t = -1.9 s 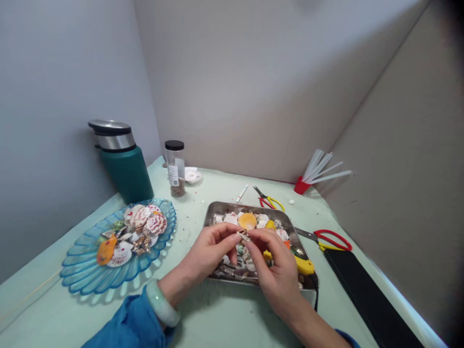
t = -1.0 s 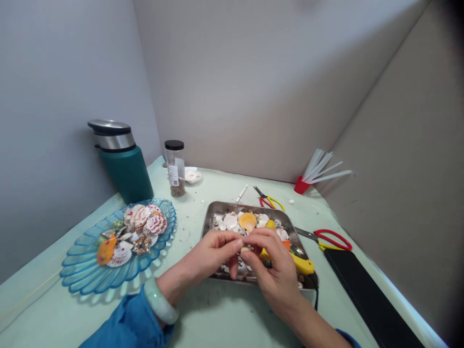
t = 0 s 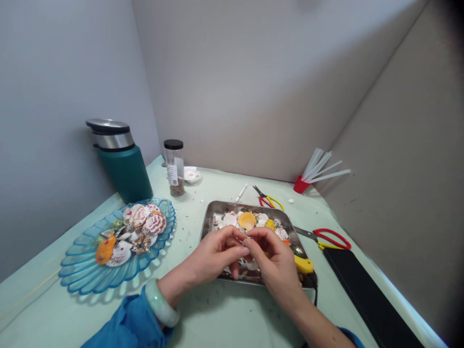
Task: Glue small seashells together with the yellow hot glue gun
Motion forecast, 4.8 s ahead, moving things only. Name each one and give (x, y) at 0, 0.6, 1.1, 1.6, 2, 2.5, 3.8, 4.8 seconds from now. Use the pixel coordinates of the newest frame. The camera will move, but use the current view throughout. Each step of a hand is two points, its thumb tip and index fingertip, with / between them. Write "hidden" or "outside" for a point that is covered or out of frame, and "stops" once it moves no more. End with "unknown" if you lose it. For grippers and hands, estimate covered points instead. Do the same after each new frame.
left hand: (250, 247)/(247, 246) (248, 238)/(245, 244) (248, 238)/(244, 246) (248, 236)/(245, 245) (249, 238)/(243, 245) (251, 242)/(244, 241) (243, 230)/(241, 243) (246, 238)/(242, 246)

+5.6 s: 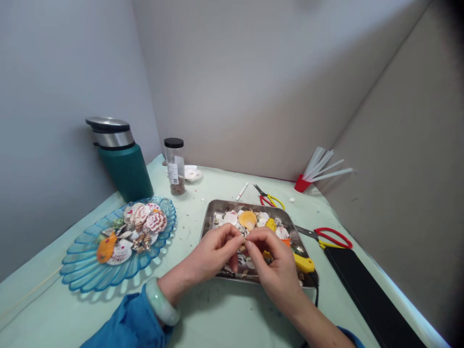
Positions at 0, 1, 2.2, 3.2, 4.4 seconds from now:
yellow hot glue gun: (300, 262) (300, 262) (273, 247) (277, 240) (277, 240)
small seashell cluster: (244, 239) (242, 238) (239, 231) (233, 221) (236, 224)
left hand: (246, 236)/(241, 245) (248, 240)/(243, 241) (240, 227)/(240, 229) (236, 219)/(233, 223) (239, 221)/(234, 226)
right hand: (249, 243)/(247, 247) (251, 241)/(249, 246) (286, 259)/(282, 243) (271, 258)/(273, 260) (272, 257)/(272, 257)

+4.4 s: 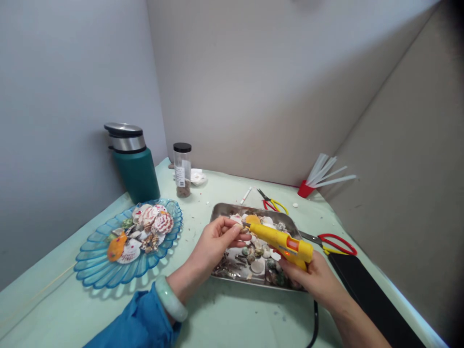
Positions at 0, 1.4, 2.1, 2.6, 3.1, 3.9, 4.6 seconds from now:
yellow hot glue gun: (283, 243) (288, 244) (291, 243) (293, 243) (271, 266) stops
small seashell cluster: (242, 226) (243, 229) (244, 230) (244, 229) (250, 233) (258, 240) (255, 239)
left hand: (246, 224)/(240, 228) (244, 225)/(241, 228) (245, 226)/(242, 229) (245, 225)/(241, 228) (250, 232)/(246, 232) (256, 241)/(260, 244) (257, 243)/(260, 244)
right hand: (277, 260)/(277, 261) (281, 261)/(281, 262) (283, 260)/(283, 261) (292, 257)/(288, 252) (283, 243)/(277, 238) (261, 242)/(260, 247) (263, 246)/(258, 243)

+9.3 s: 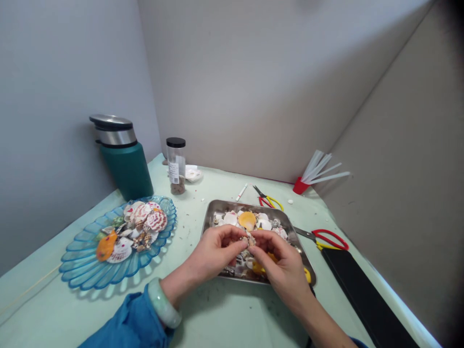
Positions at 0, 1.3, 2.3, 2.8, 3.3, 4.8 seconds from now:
left hand: (250, 242)/(250, 240) (250, 237)/(251, 246) (248, 238)/(243, 243) (249, 241)/(243, 247) (248, 241)/(243, 247) (250, 240)/(241, 243)

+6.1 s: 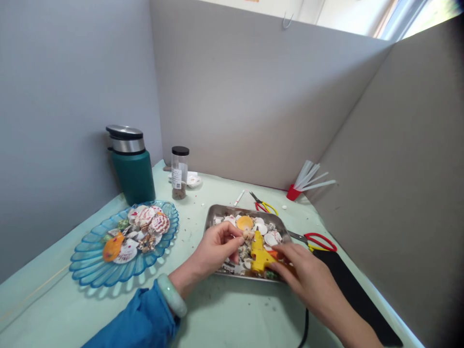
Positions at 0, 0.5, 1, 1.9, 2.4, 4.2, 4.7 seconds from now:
yellow hot glue gun: (262, 257) (295, 231) (292, 250) (285, 249) (286, 250) (287, 255) (284, 258)
small seashell cluster: (247, 235) (245, 232) (241, 225) (243, 229) (245, 230) stops
left hand: (248, 238)/(239, 241) (244, 233)/(238, 237) (237, 230)/(235, 234) (238, 234)/(237, 236) stops
right hand: (273, 261)/(270, 250) (293, 241)/(286, 249) (282, 267)/(270, 257) (276, 268)/(269, 262) (279, 269)/(267, 258) (280, 272)/(276, 264) (276, 274)/(275, 269)

